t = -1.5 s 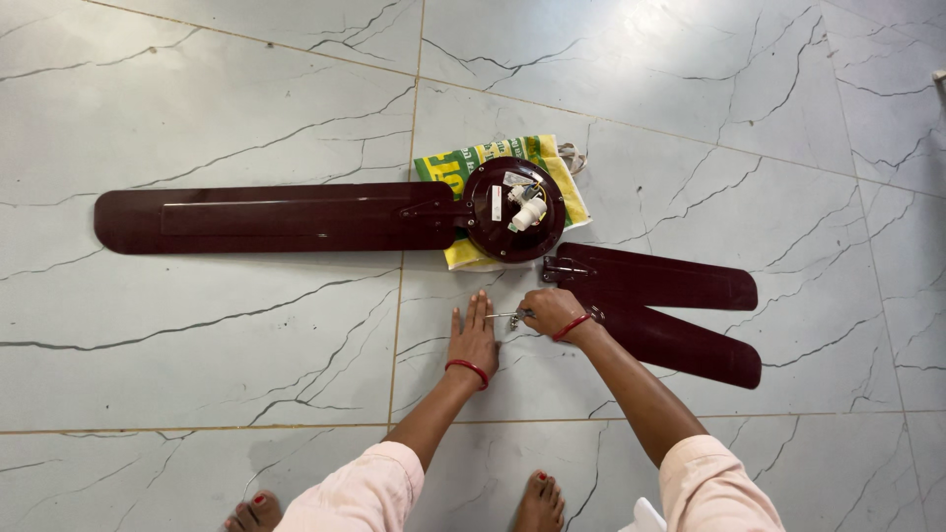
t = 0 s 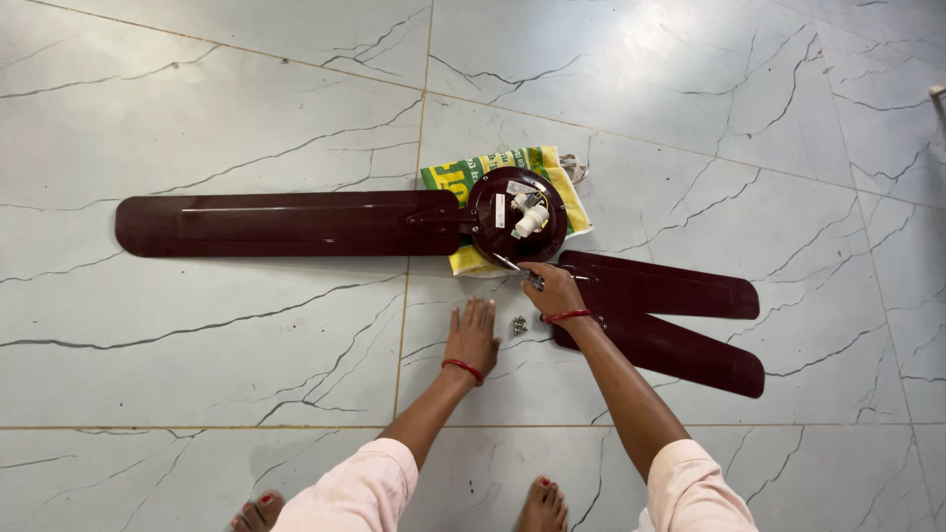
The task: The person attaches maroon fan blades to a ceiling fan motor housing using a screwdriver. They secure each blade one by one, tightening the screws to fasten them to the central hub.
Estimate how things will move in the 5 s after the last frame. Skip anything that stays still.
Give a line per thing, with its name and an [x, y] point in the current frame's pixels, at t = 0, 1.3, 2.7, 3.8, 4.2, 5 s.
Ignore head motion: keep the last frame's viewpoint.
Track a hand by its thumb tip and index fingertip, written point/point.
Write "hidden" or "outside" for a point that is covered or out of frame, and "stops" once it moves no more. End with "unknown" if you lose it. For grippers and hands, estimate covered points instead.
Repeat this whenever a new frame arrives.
screwdriver with dark handle: [523, 272] [482, 227] [474, 225] hidden hidden hidden
left hand: [497, 340]/[489, 301] [467, 264]/[459, 217] stops
right hand: [522, 282]/[521, 263] [492, 230]/[498, 232] [494, 228]/[491, 226] [481, 226]/[490, 219] stops

